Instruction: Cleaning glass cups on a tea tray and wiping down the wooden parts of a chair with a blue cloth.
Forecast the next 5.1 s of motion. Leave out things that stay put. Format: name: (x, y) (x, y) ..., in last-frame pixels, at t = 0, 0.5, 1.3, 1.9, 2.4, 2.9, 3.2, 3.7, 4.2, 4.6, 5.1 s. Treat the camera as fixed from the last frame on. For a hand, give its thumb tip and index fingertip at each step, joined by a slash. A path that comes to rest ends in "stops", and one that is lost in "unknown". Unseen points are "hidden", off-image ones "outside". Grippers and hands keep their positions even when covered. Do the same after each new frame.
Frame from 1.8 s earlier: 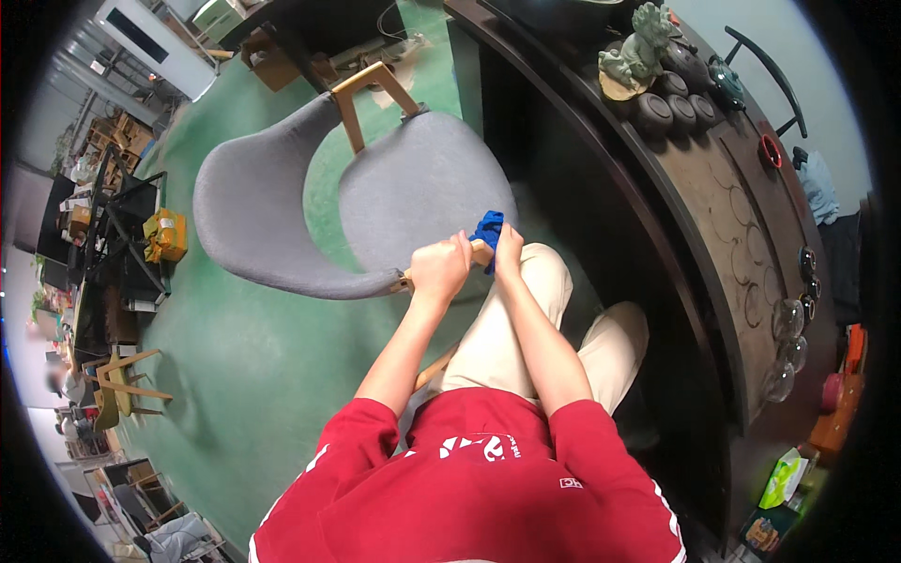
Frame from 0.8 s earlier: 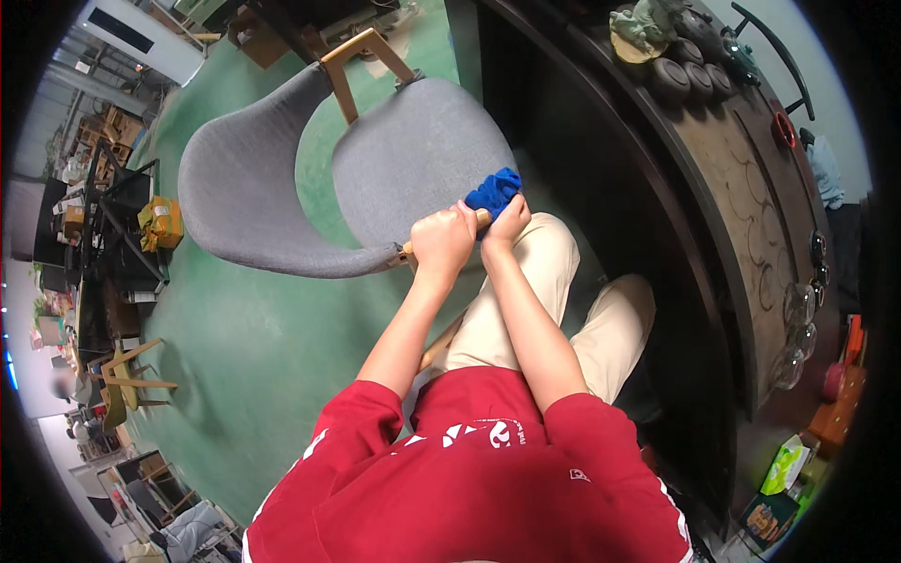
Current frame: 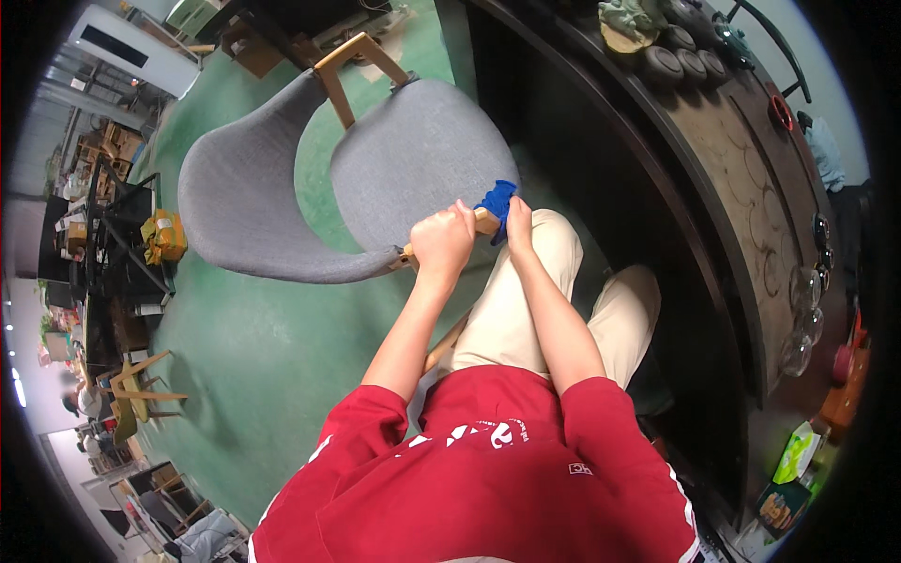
blue cloth: (498, 203) (392, 239) (490, 208) (355, 207) (330, 251) (332, 253) (341, 259) (308, 266) (303, 251) (365, 247) (367, 248)
left hand: (460, 202)/(454, 225) (365, 222)/(366, 206) (492, 244)/(466, 214) (247, 310)/(230, 302) (279, 276)/(270, 266) (277, 277)/(267, 269) (275, 282)/(265, 274) (279, 281)/(271, 270) (277, 272)/(263, 263) stops
right hand: (511, 192)/(500, 202) (404, 222)/(412, 221) (483, 188)/(477, 200) (343, 194)/(352, 200) (326, 247)/(334, 241) (330, 255)/(341, 247) (338, 258)/(346, 252) (306, 265)/(316, 256) (298, 253)/(311, 241) (355, 243)/(362, 232) (356, 249)/(366, 236)

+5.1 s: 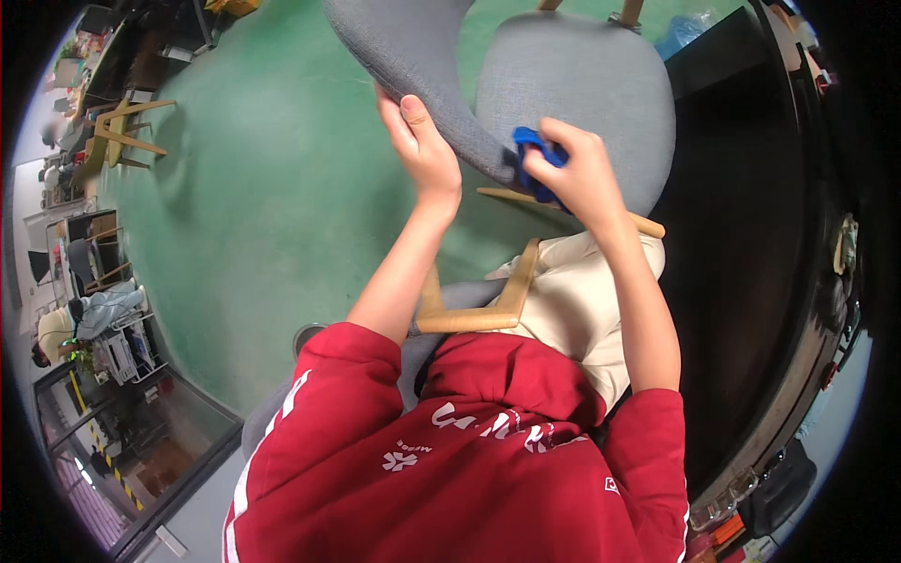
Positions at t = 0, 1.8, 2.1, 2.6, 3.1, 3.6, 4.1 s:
blue cloth: (536, 159) (523, 207) (533, 200) (572, 217) (668, 208) (564, 154) hidden
left hand: (406, 95)/(386, 70) (429, 84)/(405, 56) unknown
right hand: (525, 150)/(543, 146) (537, 193)/(525, 182) (545, 184)/(532, 170) (580, 202)/(572, 196) (686, 197)/(671, 184) (563, 159)/(566, 156) (566, 172)/(558, 162)

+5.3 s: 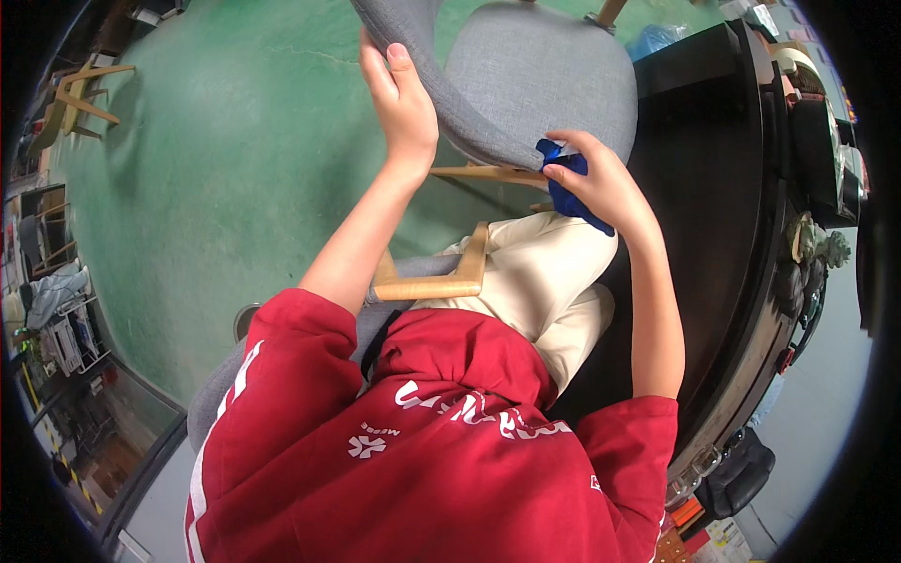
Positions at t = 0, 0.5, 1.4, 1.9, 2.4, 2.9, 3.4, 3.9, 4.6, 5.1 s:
blue cloth: (572, 183) (578, 172) (574, 168) (578, 176) (576, 168) (558, 165) (627, 193) (575, 196) (544, 200) (482, 181)
right hand: (548, 167)/(552, 146) (545, 166)/(544, 148) (542, 159)/(534, 151) (557, 167)/(556, 154) (548, 159)/(538, 147) (528, 154)/(514, 144) (625, 151)/(616, 170) (544, 171)/(565, 193) (523, 171)/(529, 191) (470, 171)/(462, 166)

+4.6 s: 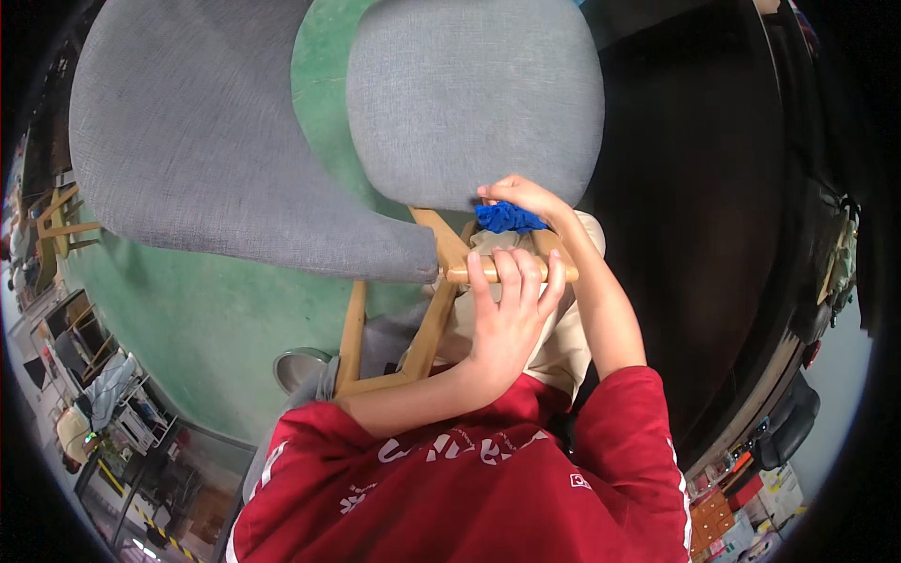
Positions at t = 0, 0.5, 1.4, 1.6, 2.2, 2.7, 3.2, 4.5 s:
blue cloth: (508, 218) (436, 213) (484, 217) (468, 215) (544, 187) (515, 173) (532, 202) (521, 180)
left hand: (529, 295)/(547, 253) (533, 295)/(548, 256) (551, 351)/(584, 322) (505, 329)/(537, 309) (498, 248)/(494, 229) (502, 254)/(498, 235) (501, 250)/(498, 230) (496, 244)/(491, 227)
right hand: (476, 192)/(490, 210) (417, 209)/(412, 202) (462, 218)/(456, 205) (480, 224)/(471, 214) (538, 155)/(529, 169) (509, 161)/(512, 169) (533, 176)/(546, 203) (496, 162)/(502, 173)

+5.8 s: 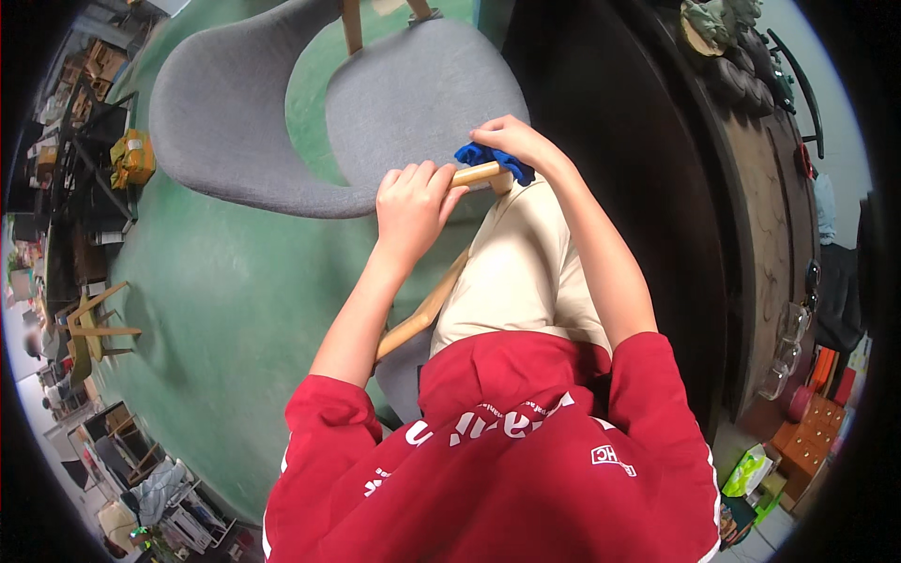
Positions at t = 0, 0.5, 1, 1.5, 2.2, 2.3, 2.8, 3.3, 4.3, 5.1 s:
blue cloth: (496, 158) (503, 158) (500, 159) (499, 167) (298, 181) (276, 178) (175, 130) (232, 179) (332, 202) (162, 123)
left hand: (461, 188)/(449, 173) (462, 188)/(451, 172) (463, 188)/(451, 173) (474, 200)/(456, 166) (522, 176)/(512, 169) (524, 179)/(515, 171) (532, 182)/(526, 174) (519, 180)/(512, 177) (500, 173)/(499, 175) (533, 175)/(529, 176)
right hand: (473, 130)/(483, 148) (498, 131)/(497, 149) (511, 143)/(509, 149) (470, 144)/(483, 152) (263, 157)/(283, 169) (251, 138)/(266, 163) (157, 130)/(170, 111) (222, 183)/(228, 170) (323, 211)/(326, 195) (147, 119)/(155, 103)

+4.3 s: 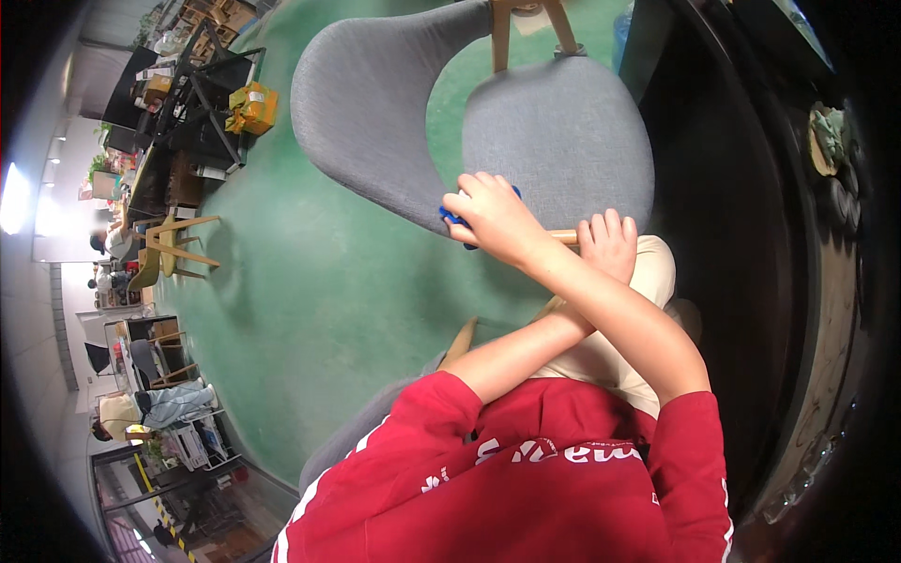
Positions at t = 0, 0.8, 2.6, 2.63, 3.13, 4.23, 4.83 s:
blue cloth: (462, 217) (307, 94) (461, 216) (455, 215) (375, 164) (412, 156) (422, 176)
left hand: (620, 232)/(619, 234) (649, 243)/(645, 244) (630, 233)/(630, 232) (631, 234)/(631, 232) (635, 237)/(634, 235) (625, 232)/(628, 237) (623, 234)/(626, 237)
right hand: (451, 223)/(458, 209) (291, 86)/(301, 73) (428, 238)/(441, 227) (423, 236)/(436, 225) (357, 148)/(371, 143) (403, 133)/(412, 140) (412, 166)/(421, 164)

